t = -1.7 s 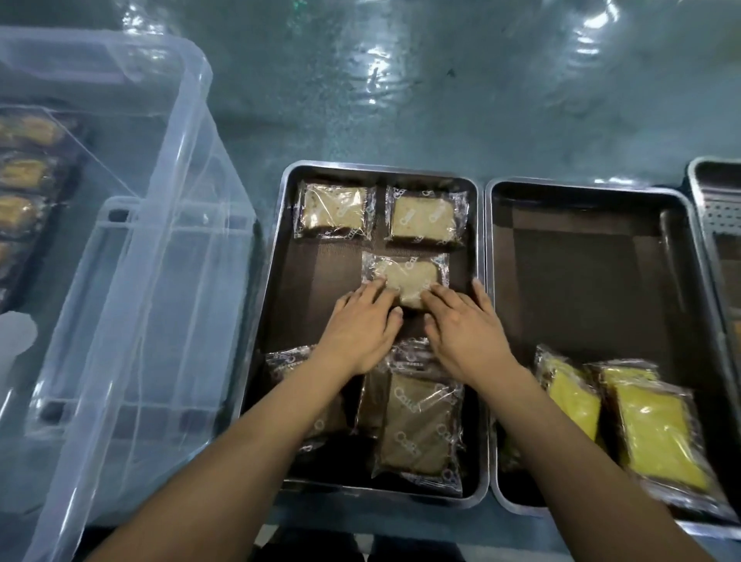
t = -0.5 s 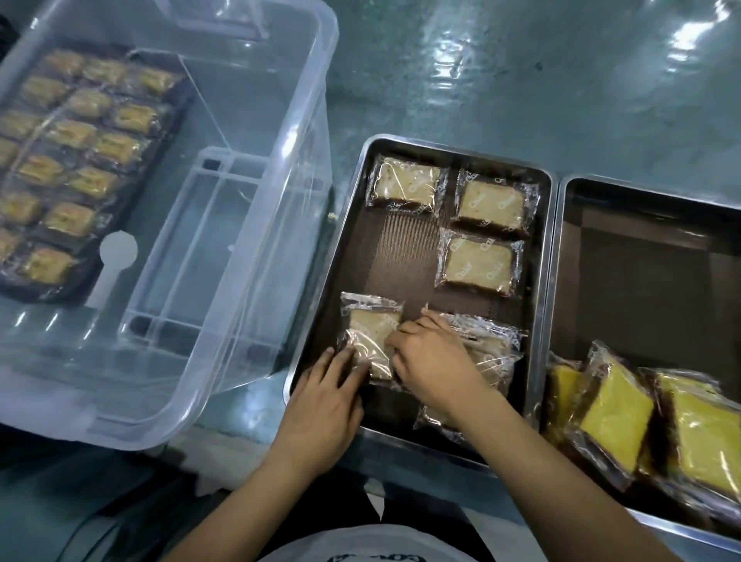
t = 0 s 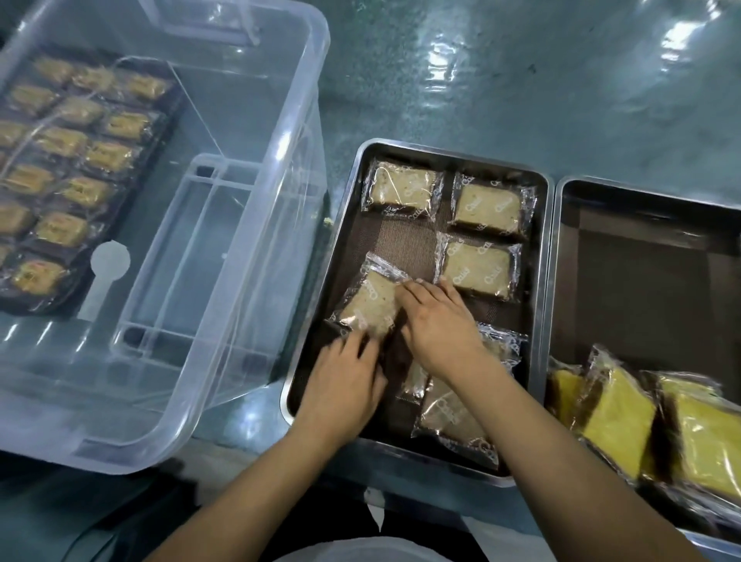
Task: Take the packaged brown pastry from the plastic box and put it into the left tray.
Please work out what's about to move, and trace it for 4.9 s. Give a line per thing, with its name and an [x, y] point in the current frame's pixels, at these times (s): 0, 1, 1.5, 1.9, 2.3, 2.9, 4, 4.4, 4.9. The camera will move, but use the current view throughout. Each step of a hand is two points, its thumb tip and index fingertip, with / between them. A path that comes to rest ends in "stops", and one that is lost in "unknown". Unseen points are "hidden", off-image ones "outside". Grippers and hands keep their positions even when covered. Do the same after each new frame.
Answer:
wrapped brown pastry: [373, 304] [391, 245] stops
wrapped brown pastry: [460, 411] [460, 411] [460, 411] [467, 401] [458, 401] [453, 384] [367, 306] stops
wrapped brown pastry: hidden hidden hidden hidden hidden hidden [471, 373] [465, 368] [454, 379]
left hand: [378, 368]/[374, 335] [381, 279]/[365, 249] [420, 361]/[440, 321] [428, 431]/[452, 391] [415, 467]/[438, 435] [430, 415]/[442, 373] [371, 362]/[374, 315] [373, 358]/[379, 315] [413, 424]/[433, 385]
right hand: [400, 321]/[398, 283] [400, 297]/[405, 261] [488, 326]/[483, 291] [499, 424]/[485, 394] [501, 431]/[493, 396] [468, 429]/[471, 395] [375, 354]/[388, 314] [448, 393]/[451, 362] [468, 432]/[465, 402]

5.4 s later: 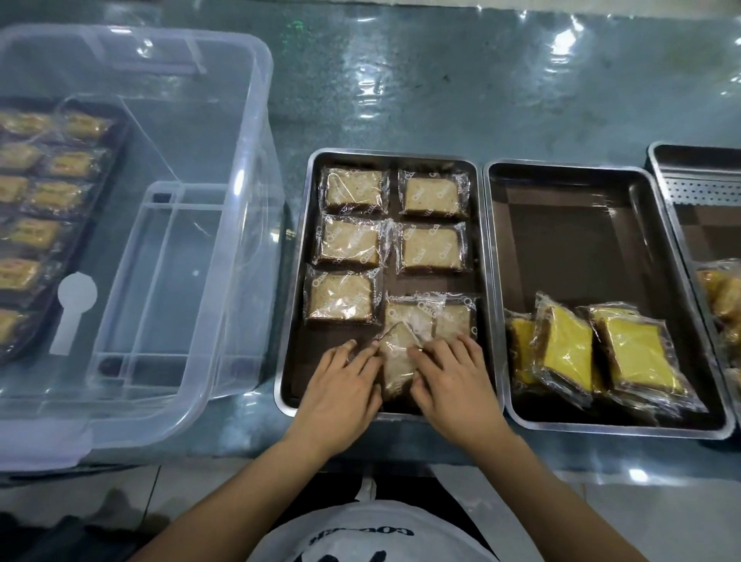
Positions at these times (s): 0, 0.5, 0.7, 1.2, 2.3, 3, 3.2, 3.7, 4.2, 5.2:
wrapped brown pastry: [397, 359] [339, 363] stops
wrapped brown pastry: [408, 324] [408, 324] [408, 324] [414, 328] [435, 323] [435, 309] stops
wrapped brown pastry: [453, 326] [453, 326] [453, 330] [456, 332] [443, 376] [442, 366] [439, 367] stops
left hand: [375, 386]/[377, 355] [345, 390]/[348, 355] [360, 376]/[366, 342] [414, 365]/[423, 327] [423, 343]/[432, 318] [436, 340]/[439, 308] [388, 354]/[402, 318] [358, 420]/[361, 375] [331, 398]/[335, 381] [422, 430]/[423, 395]
right hand: [416, 378]/[413, 355] [367, 404]/[359, 380] [425, 370]/[419, 349] [458, 373]/[458, 332] [453, 388]/[445, 368] [425, 419]/[428, 376] [438, 413]/[438, 380] [414, 416]/[412, 369] [468, 401]/[466, 392] [452, 379]/[445, 355]

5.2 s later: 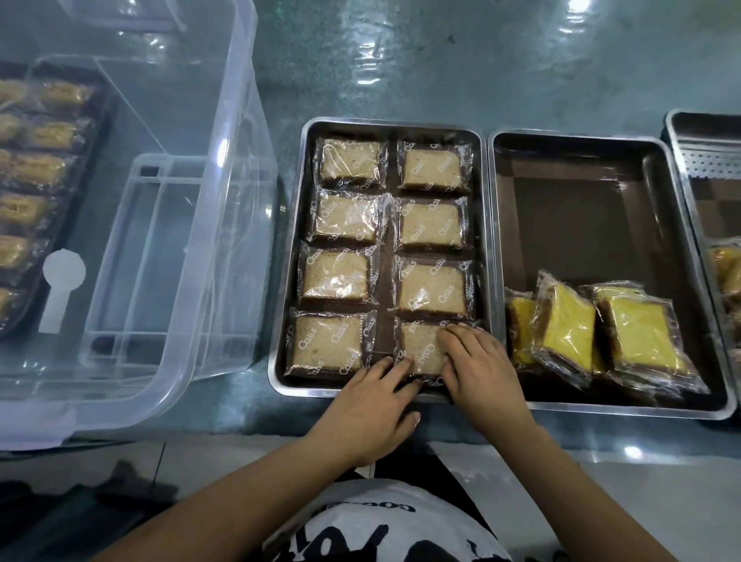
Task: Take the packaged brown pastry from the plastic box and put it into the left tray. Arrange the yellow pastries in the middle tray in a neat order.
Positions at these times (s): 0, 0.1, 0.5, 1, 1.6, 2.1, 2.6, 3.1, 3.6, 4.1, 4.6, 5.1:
wrapped brown pastry: [432, 349] [431, 348] [431, 352] [439, 324] [425, 342] [434, 348] stops
left hand: [417, 409]/[418, 375] [418, 412]/[417, 378] [415, 412]/[418, 378] [417, 388]/[427, 346] [415, 374]/[410, 337] [431, 410]/[431, 357] [360, 372]/[360, 335] [374, 302]/[374, 264] [362, 272]/[367, 243] [365, 240]/[368, 209] [365, 229]/[366, 207] [422, 252]/[423, 230]
right hand: [449, 359]/[442, 334] [446, 356]/[438, 330] [434, 346]/[434, 335] [459, 316]/[464, 311] [454, 365]/[454, 343] [453, 385]/[451, 357] [425, 379]/[422, 347] [410, 298]/[416, 270] [417, 268]/[423, 240] [415, 235]/[422, 215] [429, 196]/[437, 180] [463, 225]/[461, 201]

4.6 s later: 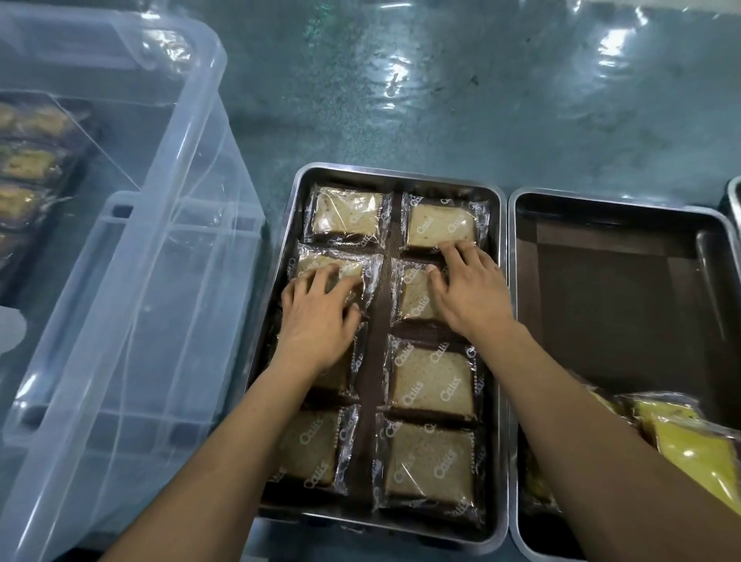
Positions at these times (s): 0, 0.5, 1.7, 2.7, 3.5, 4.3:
wrapped yellow pastry: [599, 400] [599, 400] [579, 422] [556, 383] [564, 306] [571, 298]
left hand: [355, 301]/[359, 273] [417, 350]/[421, 317] [600, 554]/[609, 501] [628, 509]/[604, 450] [636, 383]/[619, 350] [597, 360]/[578, 316]
right hand: [434, 266]/[446, 245] [472, 316]/[472, 281] [621, 504]/[603, 478] [636, 422]/[603, 394] [628, 325]/[610, 293] [624, 363]/[609, 336]

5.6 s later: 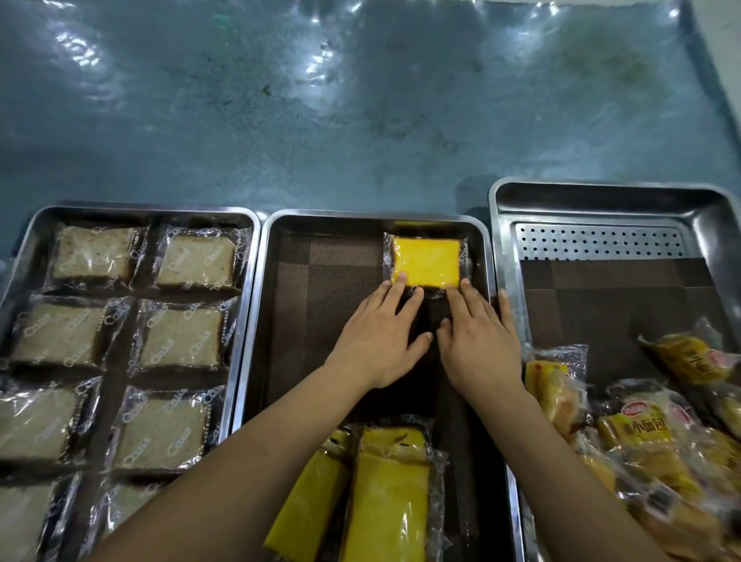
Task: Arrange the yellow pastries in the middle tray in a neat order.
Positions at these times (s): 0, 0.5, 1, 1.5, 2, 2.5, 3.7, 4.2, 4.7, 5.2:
wrapped yellow pastry: [308, 506] [308, 506] [311, 494] [299, 480] [284, 425] [318, 373] [328, 267] stops
wrapped yellow pastry: [390, 510] [390, 510] [390, 510] [390, 510] [390, 510] [390, 510] [390, 510] [390, 510] [367, 410] [381, 389]
left hand: [428, 330]/[418, 282] [391, 351]/[395, 306] [276, 517]/[295, 461] outside/[297, 559] [284, 531]/[277, 472] [309, 445]/[296, 409] [323, 322]/[309, 279] [326, 361]/[326, 322] [365, 514]/[372, 466] [342, 460]/[345, 419]
right hand: [447, 319]/[454, 286] [432, 332]/[436, 295] [358, 423]/[343, 389] [331, 493]/[322, 479] [316, 472]/[312, 423] [338, 420]/[342, 381] [344, 321]/[352, 277] [376, 348]/[369, 312] [416, 411]/[403, 396] [435, 438]/[421, 408]

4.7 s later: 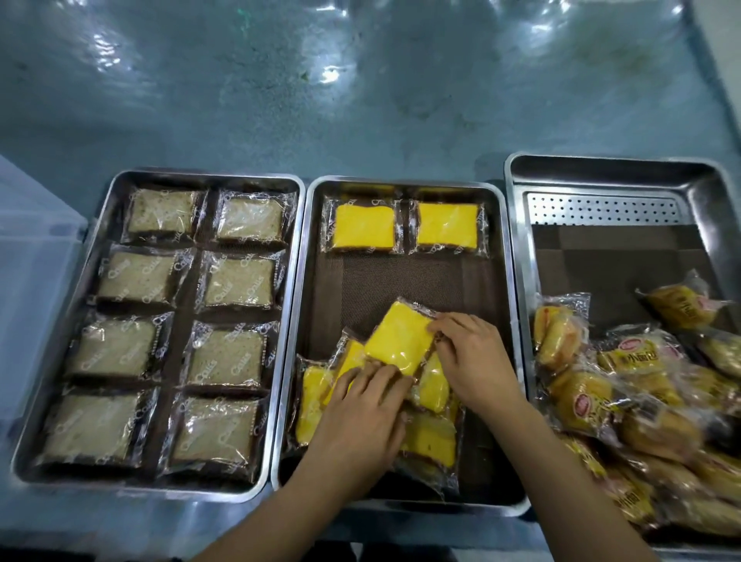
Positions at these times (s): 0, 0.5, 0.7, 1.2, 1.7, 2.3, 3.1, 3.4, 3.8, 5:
wrapped yellow pastry: [401, 337] [409, 319] [408, 320] [442, 289] [453, 284] stops
wrapped yellow pastry: [348, 371] [348, 371] [348, 371] [348, 371] [348, 371] [348, 371] [372, 388] [359, 386] [349, 355] [355, 288]
left hand: [402, 412]/[406, 380] [382, 371]/[381, 347] [392, 371]/[391, 343] [431, 337]/[425, 305] [408, 321]/[411, 302] [416, 333]/[419, 312] [369, 376]/[373, 368] [337, 450]/[345, 422] [356, 415]/[342, 383] [324, 361]/[332, 328]
right hand: [442, 339]/[430, 330] [459, 358]/[445, 339] [452, 359]/[439, 338] [470, 330]/[471, 311] [501, 323]/[496, 301] [487, 328]/[483, 311] [452, 350]/[438, 339] [394, 380]/[383, 377] [376, 376]/[369, 359] [387, 343]/[383, 312]

